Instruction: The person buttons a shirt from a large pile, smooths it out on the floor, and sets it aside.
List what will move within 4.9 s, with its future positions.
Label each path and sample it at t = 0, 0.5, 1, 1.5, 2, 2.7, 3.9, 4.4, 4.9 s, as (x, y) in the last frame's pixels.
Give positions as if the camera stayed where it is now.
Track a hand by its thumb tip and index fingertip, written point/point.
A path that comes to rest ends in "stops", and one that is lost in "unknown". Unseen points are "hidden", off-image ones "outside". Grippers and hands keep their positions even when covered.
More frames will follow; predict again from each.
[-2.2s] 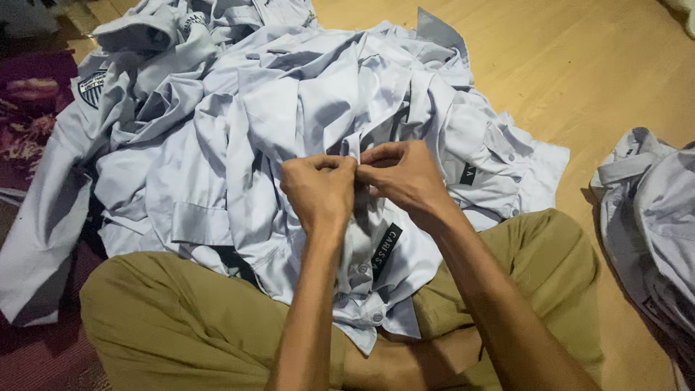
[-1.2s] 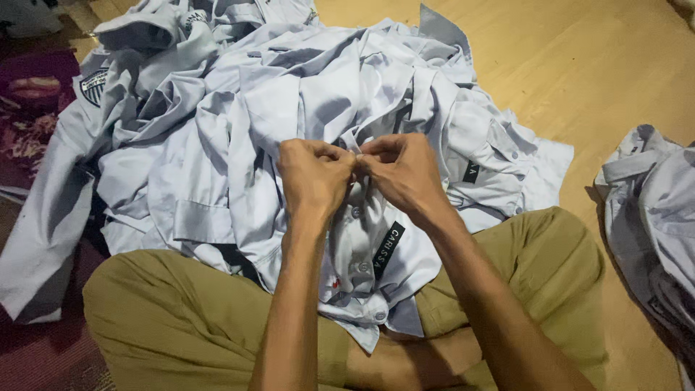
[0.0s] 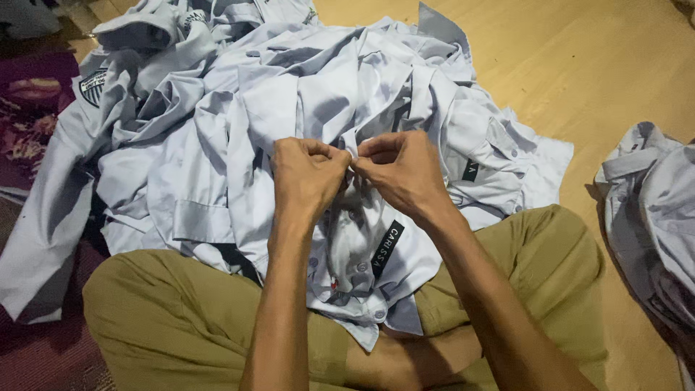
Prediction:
light blue uniform shirt: (356, 198) (356, 200) (358, 199) (370, 204) (368, 204) (366, 203) (362, 209) stops
left hand: (341, 157)/(343, 162) (349, 163)/(354, 165) (357, 156)/(351, 169) (366, 177)/(365, 186) (359, 178)/(365, 188) (355, 167)/(358, 170) (346, 165)/(355, 177) (352, 164)/(354, 185) (354, 168)/(355, 192)
right hand: (352, 162)/(358, 158) (358, 159)/(357, 158) (358, 153)/(358, 163) (376, 171)/(371, 184) (368, 178)/(371, 185) (371, 162)/(370, 171) (360, 174)/(363, 179) (372, 167)/(369, 180) (364, 168)/(369, 181)

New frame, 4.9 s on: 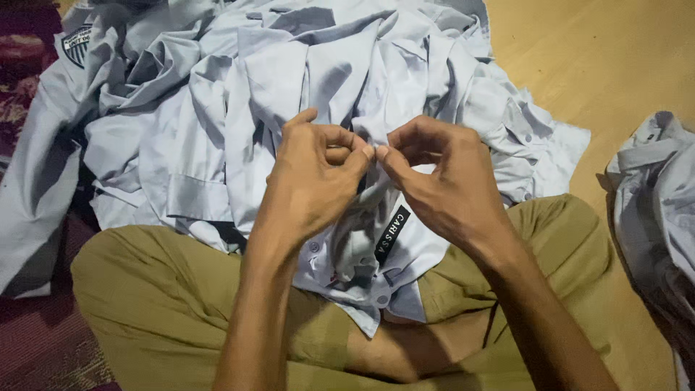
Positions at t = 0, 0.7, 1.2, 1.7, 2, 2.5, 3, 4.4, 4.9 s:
light blue uniform shirt: (375, 193) (374, 193) (373, 195) (354, 187) (362, 182) (367, 172) (368, 174) (405, 189) (399, 196)
left hand: (367, 147)/(367, 173) (372, 153)/(375, 163) (376, 147)/(376, 156) (338, 114)/(346, 123) (339, 123)/(339, 114) (332, 108)/(338, 84) (357, 104)/(355, 99) (398, 158)/(396, 169) (398, 154)/(386, 158)
right hand: (379, 147)/(384, 161) (385, 144)/(394, 172) (378, 156)/(388, 161) (362, 151)/(361, 171) (387, 125)/(389, 127) (397, 79)/(407, 59) (370, 69)/(397, 77) (396, 132)/(411, 124) (391, 150)/(391, 147)

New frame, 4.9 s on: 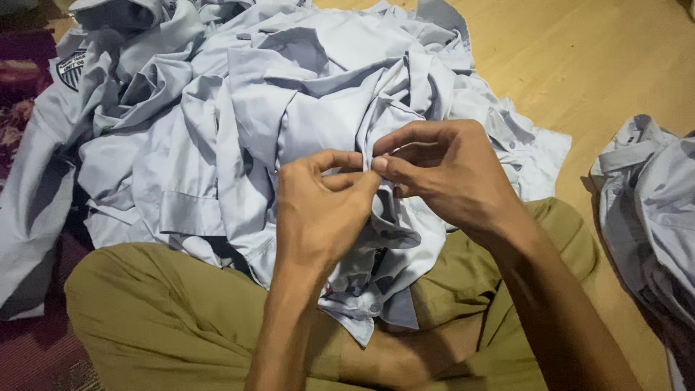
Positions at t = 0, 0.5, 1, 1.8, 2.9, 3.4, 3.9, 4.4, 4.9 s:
left hand: (379, 166)/(369, 170) (362, 144)/(362, 173) (377, 167)/(372, 156) (373, 169)/(374, 179) (375, 163)/(376, 168) (364, 180)/(364, 181) (370, 169)/(367, 182) (363, 177)/(368, 179) (363, 171)/(368, 175)
right hand: (372, 163)/(372, 160) (381, 160)/(379, 171) (390, 156)/(393, 168) (380, 152)/(381, 172) (384, 156)/(381, 173) (383, 168)/(378, 172) (385, 170)/(381, 175) stops

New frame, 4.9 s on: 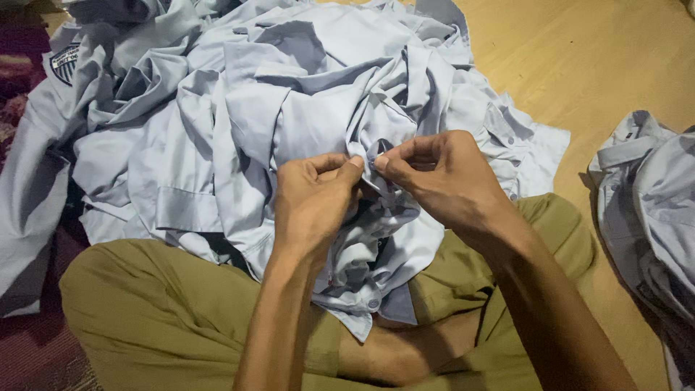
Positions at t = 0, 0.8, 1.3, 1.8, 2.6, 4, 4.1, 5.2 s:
left hand: (360, 166)/(366, 170) (363, 166)/(371, 159) (369, 174)/(362, 165) (368, 170)/(357, 162) (368, 166)/(369, 162) (364, 172)/(366, 180) (363, 174)/(368, 180) (348, 142)/(347, 147)
right hand: (381, 165)/(380, 171) (380, 159)/(376, 164) (378, 162)/(376, 166) (363, 182)/(360, 164) (375, 165)/(371, 155) (375, 163)/(372, 168) (377, 158)/(376, 165) (366, 168)/(365, 161)

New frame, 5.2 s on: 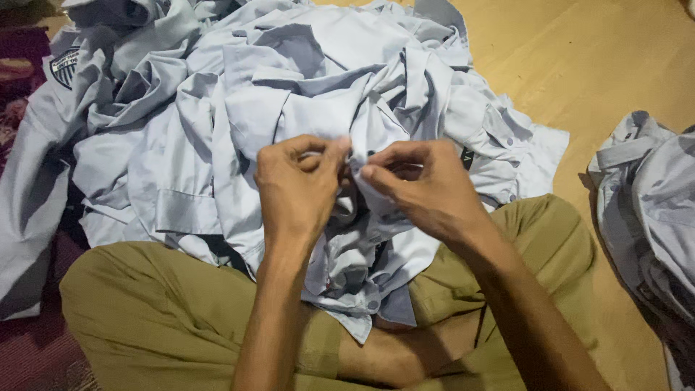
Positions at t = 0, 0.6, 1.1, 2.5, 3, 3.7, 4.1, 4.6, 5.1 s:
light blue uniform shirt: (367, 206) (358, 204) (353, 202) (362, 198) (357, 199) (367, 198) (372, 196) (372, 198) (358, 190)
left hand: (348, 145)/(346, 151) (327, 162)/(327, 163) (314, 168)/(320, 143) (326, 163)/(325, 143) (335, 162)/(338, 159) (353, 158)/(354, 155) (332, 132)/(323, 127) (360, 146)/(359, 131) (339, 90)/(305, 53)
right hand: (366, 171)/(364, 164) (383, 150)/(386, 176) (352, 137)/(368, 115) (386, 113)/(400, 110) (352, 156)/(383, 134) (390, 116)/(400, 119) (408, 108)/(419, 122) (373, 114)/(370, 98) (380, 184)/(391, 158)

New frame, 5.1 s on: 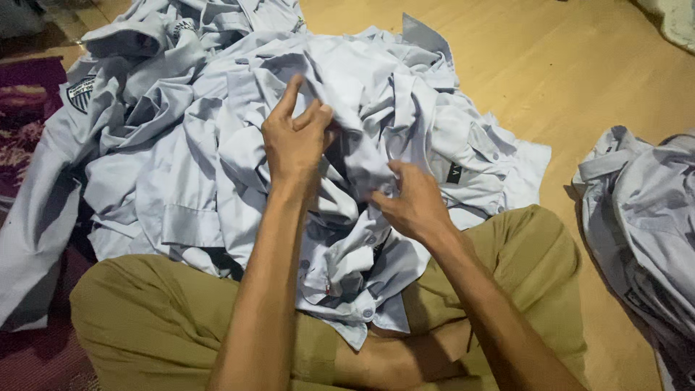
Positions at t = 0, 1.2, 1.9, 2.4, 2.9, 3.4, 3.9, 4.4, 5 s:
light blue uniform shirt: (350, 201) (373, 198) (376, 172) (409, 175) (382, 166) (410, 173) (434, 172) (428, 168) (447, 162)
left hand: (330, 112)/(300, 79) (367, 123)/(360, 122) (338, 65)/(330, 76) (362, 89)/(335, 103) (455, 174)/(449, 149) (428, 153)/(428, 133) (416, 158)/(435, 137) (414, 154)/(427, 114) (521, 184)/(468, 113)
right hand: (371, 196)/(380, 172) (425, 199)/(449, 194) (434, 195)/(431, 185) (499, 155)/(506, 149) (483, 134)/(482, 121) (497, 177)/(513, 146) (544, 172)/(538, 147) (525, 190)/(536, 152) (535, 164)/(545, 155)

